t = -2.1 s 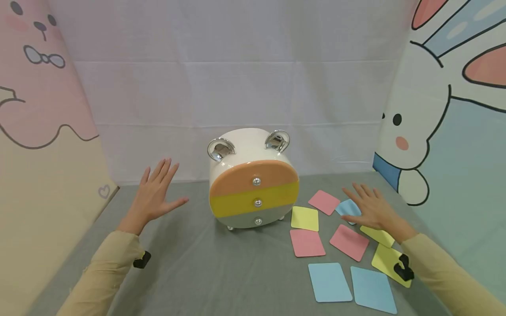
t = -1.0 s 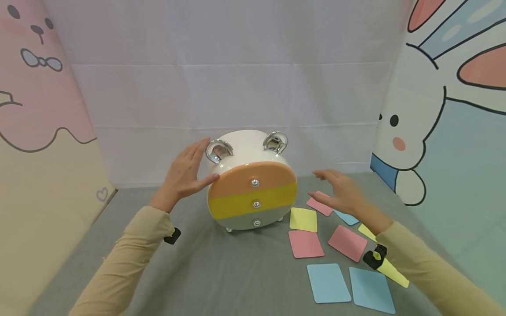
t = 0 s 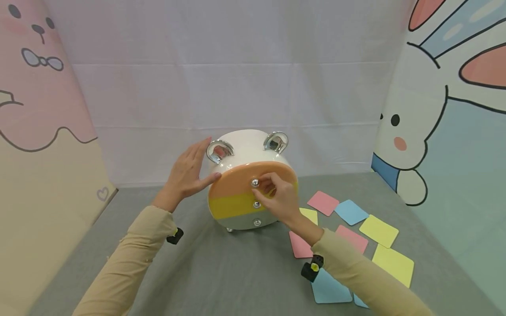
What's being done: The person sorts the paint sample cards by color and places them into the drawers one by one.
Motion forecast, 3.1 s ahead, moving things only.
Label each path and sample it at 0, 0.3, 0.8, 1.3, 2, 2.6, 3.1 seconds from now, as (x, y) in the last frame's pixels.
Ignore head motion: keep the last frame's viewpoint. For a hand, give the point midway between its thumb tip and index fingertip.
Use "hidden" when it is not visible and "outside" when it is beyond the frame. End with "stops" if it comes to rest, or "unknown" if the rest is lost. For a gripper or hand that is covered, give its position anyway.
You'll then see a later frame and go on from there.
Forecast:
orange drawer with silver knob: (252, 178) (253, 178) (253, 178) (254, 183) (257, 191) stops
right hand: (255, 186) (253, 184) (254, 185) (257, 191) (261, 206) (262, 210) (263, 211)

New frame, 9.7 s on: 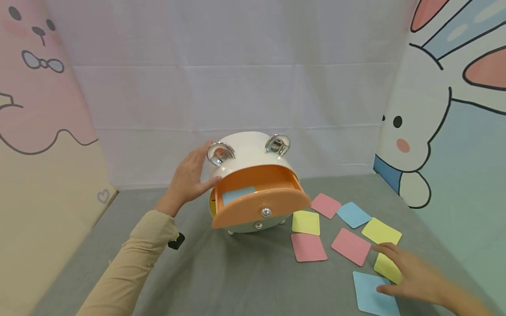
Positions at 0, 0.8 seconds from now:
right hand: (371, 268) (377, 296)

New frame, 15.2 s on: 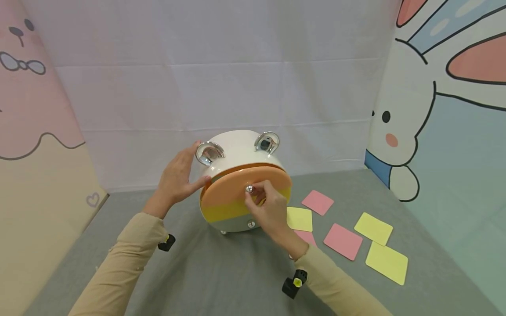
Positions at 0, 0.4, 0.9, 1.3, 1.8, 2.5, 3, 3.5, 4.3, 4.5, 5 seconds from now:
yellow drawer with silver knob: (242, 209) (242, 209) (242, 209) (242, 209) (246, 205) (246, 206) (249, 213) (253, 220) stops
right hand: (248, 192) (247, 188) (246, 186) (252, 195) (250, 206) (249, 210) (253, 225) (257, 239) (258, 240) (258, 241) (286, 238)

